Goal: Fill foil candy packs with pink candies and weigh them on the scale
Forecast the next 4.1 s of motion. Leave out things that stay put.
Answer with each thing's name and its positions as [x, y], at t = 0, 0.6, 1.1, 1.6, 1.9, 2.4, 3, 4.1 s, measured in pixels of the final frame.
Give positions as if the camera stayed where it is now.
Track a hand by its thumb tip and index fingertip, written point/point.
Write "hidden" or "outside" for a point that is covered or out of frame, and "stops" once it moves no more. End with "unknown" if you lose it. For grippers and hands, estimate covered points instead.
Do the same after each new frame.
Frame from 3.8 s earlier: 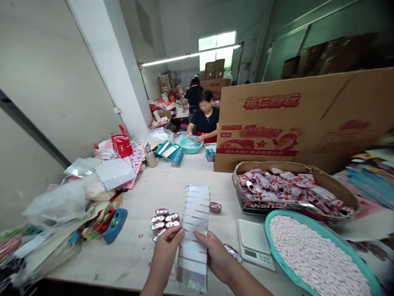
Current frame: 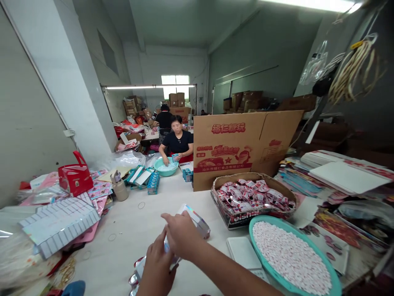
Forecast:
silver sticker sheets: [182, 230] [169, 238] [181, 244] [184, 244] [189, 242] [194, 245] [192, 243] [187, 251]
left hand: [166, 260]/[176, 236] [165, 251]/[162, 235] [171, 250]/[148, 226] [172, 254]/[162, 246] [168, 259]/[171, 250] [175, 257]/[178, 258] [175, 255]/[178, 258] [170, 257]/[169, 267]
right hand: [169, 231]/[163, 219] [181, 231]/[184, 216] [184, 242]/[179, 235] [180, 250]/[173, 241] [181, 245]/[177, 238] [183, 248]/[180, 241] [184, 250]/[180, 242] [181, 253]/[173, 243]

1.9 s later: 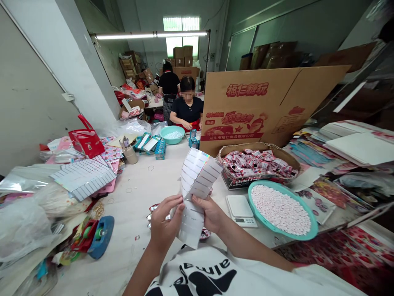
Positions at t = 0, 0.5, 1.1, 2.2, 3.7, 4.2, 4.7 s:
silver sticker sheets: [195, 196] [201, 198] [199, 197] [196, 202] [161, 208] [169, 208] [172, 204]
small holographic sticker: hidden hidden hidden hidden [142, 225] [166, 221] [186, 217]
left hand: [181, 205]/[183, 199] [187, 204]/[189, 205] [187, 203]/[190, 205] [183, 204]/[182, 211] [137, 226]/[141, 221] unknown
right hand: [192, 196]/[187, 191] [195, 198]/[191, 193] [196, 199]/[191, 194] [193, 201]/[184, 195] [164, 202]/[163, 198] [173, 205]/[172, 210] [183, 207]/[185, 211]

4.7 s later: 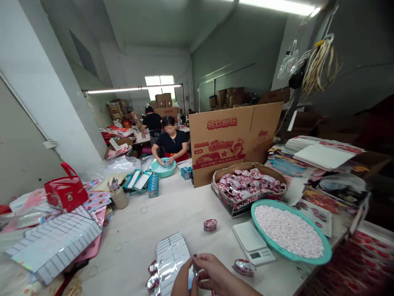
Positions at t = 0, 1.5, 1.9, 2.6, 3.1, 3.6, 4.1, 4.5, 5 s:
small holographic sticker: [197, 270] hidden hidden [223, 238] [219, 245] [218, 248] [219, 249] [218, 251] hidden
oval foil candy pack: [210, 224] [210, 224] [210, 224] [210, 224] [210, 224] [220, 246] [220, 248] [219, 251] [217, 252]

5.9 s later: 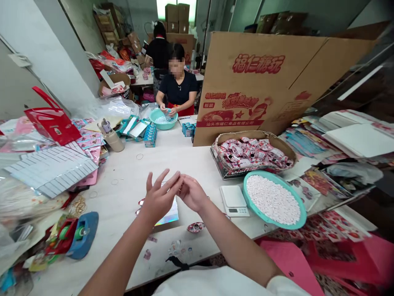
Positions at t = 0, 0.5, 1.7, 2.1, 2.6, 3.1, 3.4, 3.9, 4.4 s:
silver sticker sheets: [167, 214] [167, 214] [161, 197] [100, 199] [110, 218] stops
oval foil candy pack: [219, 216] [219, 216] [218, 216] [202, 211] [161, 213] hidden hidden hidden hidden
bunch of oval foil candy packs: [140, 207] [140, 207] [140, 207] [140, 207] [151, 214] [153, 213] [156, 213] [154, 211] [155, 207]
left hand: [172, 190]/[184, 182] [148, 196]/[151, 184] [161, 213]/[169, 202] [83, 214]/[82, 208] [150, 242]/[141, 214] [149, 233]/[154, 199] [152, 228]/[153, 202] [152, 220]/[153, 202] [151, 213]/[154, 201]
right hand: [181, 178]/[179, 178] [171, 188]/[170, 185] [223, 223]/[214, 213] [206, 220]/[200, 208] [169, 222]/[161, 218] [163, 222]/[154, 203] [162, 223]/[155, 200] [163, 221]/[155, 200] [169, 214]/[162, 196]

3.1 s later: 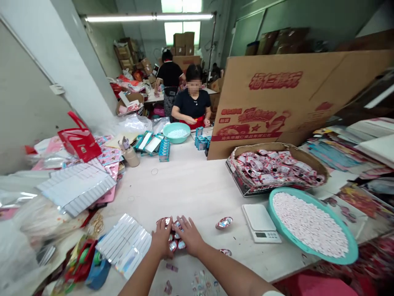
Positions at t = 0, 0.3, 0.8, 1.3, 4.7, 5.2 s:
bunch of oval foil candy packs: [172, 234] [174, 233] [172, 231] [172, 226] [179, 212] [178, 217]
left hand: [169, 258]/[171, 218] [171, 252]/[170, 220] [169, 241]/[170, 221] [168, 233]/[171, 220] unknown
right hand: [183, 245]/[172, 223] [181, 246]/[173, 219] [182, 243]/[173, 219] [189, 236]/[179, 214] unknown

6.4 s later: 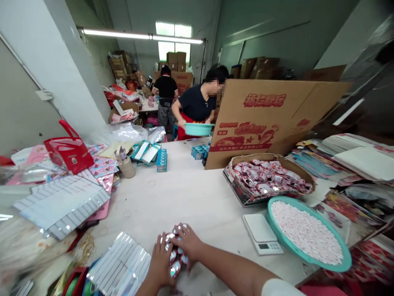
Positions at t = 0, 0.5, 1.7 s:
left hand: [173, 279]/[171, 238] [167, 278]/[170, 250] [170, 289]/[174, 258]
right hand: [185, 268]/[169, 236] [189, 267]/[178, 245] [191, 265]/[179, 250]

